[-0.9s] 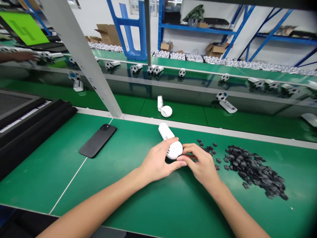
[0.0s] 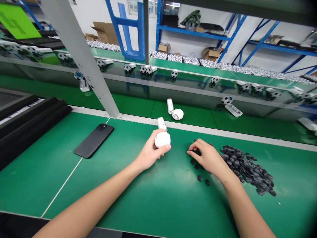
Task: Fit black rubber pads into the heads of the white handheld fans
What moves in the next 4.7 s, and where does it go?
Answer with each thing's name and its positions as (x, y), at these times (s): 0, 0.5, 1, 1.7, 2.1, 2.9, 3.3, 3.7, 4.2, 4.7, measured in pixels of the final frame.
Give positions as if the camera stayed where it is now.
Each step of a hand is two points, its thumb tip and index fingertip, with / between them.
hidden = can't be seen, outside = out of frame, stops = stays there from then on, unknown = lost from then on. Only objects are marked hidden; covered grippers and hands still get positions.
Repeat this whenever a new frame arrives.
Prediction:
white handheld fan: (162, 134) (168, 135) (171, 138) (170, 138) (168, 136) (177, 144) (177, 140) (167, 133) (163, 104) (169, 107)
white handheld fan: (174, 110) (174, 110) (174, 110) (174, 110) (174, 110) (174, 110) (174, 110) (174, 110) (174, 110) (248, 120)
black rubber pad: hidden hidden hidden hidden (192, 146) (176, 157) hidden hidden hidden hidden
left hand: (171, 146)/(167, 133) (176, 158)/(173, 143) (176, 163)/(178, 147) (176, 154)/(175, 149) (173, 151)/(170, 132) (175, 162)/(179, 146) (179, 160)/(177, 148) (171, 145)/(168, 139) (165, 111)/(159, 109) (167, 118)/(165, 107)
right hand: (189, 151)/(191, 152) (181, 154)/(179, 154) (175, 158)/(177, 159) (186, 147)/(182, 152) (195, 148)/(191, 146) (176, 157)/(177, 158) (174, 154)/(178, 160) (194, 143)/(188, 147) (203, 145)/(201, 145) (237, 125)/(243, 121)

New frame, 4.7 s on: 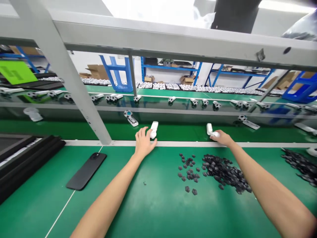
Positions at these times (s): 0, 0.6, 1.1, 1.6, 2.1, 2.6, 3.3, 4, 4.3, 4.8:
white handheld fan: (154, 130) (196, 139) stops
white handheld fan: (212, 132) (176, 162) (157, 176) (156, 186) (164, 192) (160, 190) (155, 189) (169, 177) (170, 177) (153, 169)
black rubber pad: hidden hidden (181, 174) (175, 172) (166, 173) hidden hidden hidden hidden hidden
black rubber pad: hidden hidden hidden hidden hidden hidden (176, 167) (173, 175) (174, 176) hidden
left hand: (155, 139)/(152, 130) (169, 178)/(173, 162) (163, 170)/(158, 156) (162, 164)/(156, 157) (170, 173)/(163, 161) (170, 172)/(164, 161) (166, 172)/(162, 159) (180, 185)/(169, 160) (179, 181)/(170, 161) (165, 162)/(162, 154)
right hand: (211, 136)/(215, 132) (176, 159)/(173, 152) (182, 172)/(184, 172) (175, 172)/(176, 175) (167, 173)/(171, 177) (181, 162)/(178, 163) (177, 168)/(178, 170) (170, 178)/(178, 182) (173, 175)/(177, 180) (184, 155)/(183, 154)

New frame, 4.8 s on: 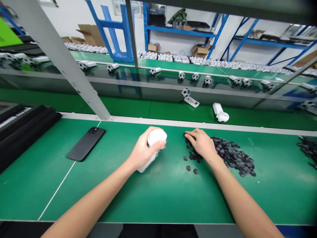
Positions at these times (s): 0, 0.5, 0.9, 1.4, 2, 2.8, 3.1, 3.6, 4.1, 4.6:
white handheld fan: (153, 147) (160, 144) (160, 141) (161, 141) (159, 139) (161, 137) (162, 138) (165, 140) (166, 140) (163, 139)
left hand: (167, 142)/(163, 133) (168, 156)/(164, 134) (167, 155)/(165, 136) (176, 166)/(165, 137) (167, 150)/(164, 136) (169, 156)/(167, 142) (167, 159)/(169, 147) (176, 168)/(173, 151) (176, 165)/(173, 153) (168, 152)/(168, 150)
right hand: (187, 135)/(186, 134) (188, 133)/(187, 135) (175, 148)/(176, 150) (168, 155)/(173, 158) (184, 141)/(179, 142) (180, 146)/(179, 143) (171, 158)/(172, 160) (169, 160)/(173, 161) (168, 160)/(174, 162) (188, 161)/(190, 163)

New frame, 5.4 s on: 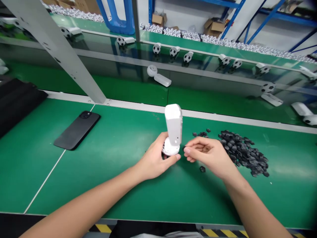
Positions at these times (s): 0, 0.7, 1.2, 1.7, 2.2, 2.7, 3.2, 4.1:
white handheld fan: (173, 131) (178, 135) (177, 134) (158, 76) (154, 85) (209, 70) stops
white handheld fan: (158, 76) (158, 76) (158, 76) (158, 76) (158, 76) (189, 67) (159, 187) (152, 160)
left hand: (179, 155)/(176, 137) (181, 159)/(179, 141) (173, 152)/(171, 137) (156, 98)/(149, 93) (157, 103)/(151, 91) (152, 137)/(152, 124) (155, 161)/(176, 191) (164, 145)/(162, 135)
right hand: (184, 149)/(185, 151) (175, 150)/(179, 154) (221, 122)/(207, 127) (214, 122)/(208, 131) (195, 110)/(193, 111) (191, 79)/(188, 98) (229, 182)/(194, 163) (207, 170)/(201, 166)

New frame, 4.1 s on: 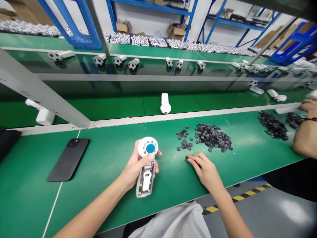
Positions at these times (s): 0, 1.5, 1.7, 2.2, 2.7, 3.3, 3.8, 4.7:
white handheld fan: (147, 167) (141, 165) (143, 166) (148, 155) (148, 157) (139, 154) (144, 148) (150, 150)
black rubber pad: (187, 157) (174, 153) (176, 148) (155, 160) (153, 161) hidden hidden hidden
left hand: (154, 153)/(151, 144) (151, 154)/(148, 140) (154, 157)/(150, 140) (150, 162)/(150, 141) (157, 173)/(151, 145) (145, 159)/(144, 145) (153, 162)/(146, 141) (157, 172)/(153, 145)
right hand: (191, 160)/(187, 158) (178, 152)/(179, 148) (176, 149)/(176, 150) (156, 160)/(158, 164) (150, 164)/(156, 166) (174, 143)/(170, 145) (177, 134)/(177, 135) (156, 165)/(160, 166)

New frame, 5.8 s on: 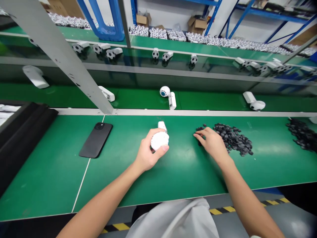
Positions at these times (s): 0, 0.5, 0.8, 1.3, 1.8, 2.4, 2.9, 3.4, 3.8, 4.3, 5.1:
white handheld fan: (160, 138) (164, 131) (165, 132) (166, 132) (164, 131) (170, 133) (180, 142) (176, 139) (165, 134) (159, 126) (148, 100)
black rubber pad: hidden (178, 150) (173, 151) (170, 148) (168, 146) hidden hidden hidden hidden hidden hidden
black rubber pad: hidden hidden hidden hidden (199, 140) (175, 149) hidden hidden hidden hidden hidden
left hand: (167, 146)/(164, 132) (173, 154)/(171, 140) (178, 162)/(175, 142) (175, 153)/(174, 143) (172, 148)/(162, 126) (173, 154)/(171, 138) (170, 160)/(175, 144) (173, 159)/(173, 146) (169, 148)/(169, 142) (162, 142)/(163, 131) (138, 94)/(130, 90)
right hand: (196, 134)/(196, 134) (179, 150)/(180, 152) (172, 153)/(176, 154) (176, 150)/(176, 153) (201, 141)/(201, 140) (177, 149)/(175, 148) (173, 155)/(174, 154) (172, 153)/(172, 156) (179, 146)/(169, 152) (175, 148)/(169, 152) (168, 156)/(168, 162)

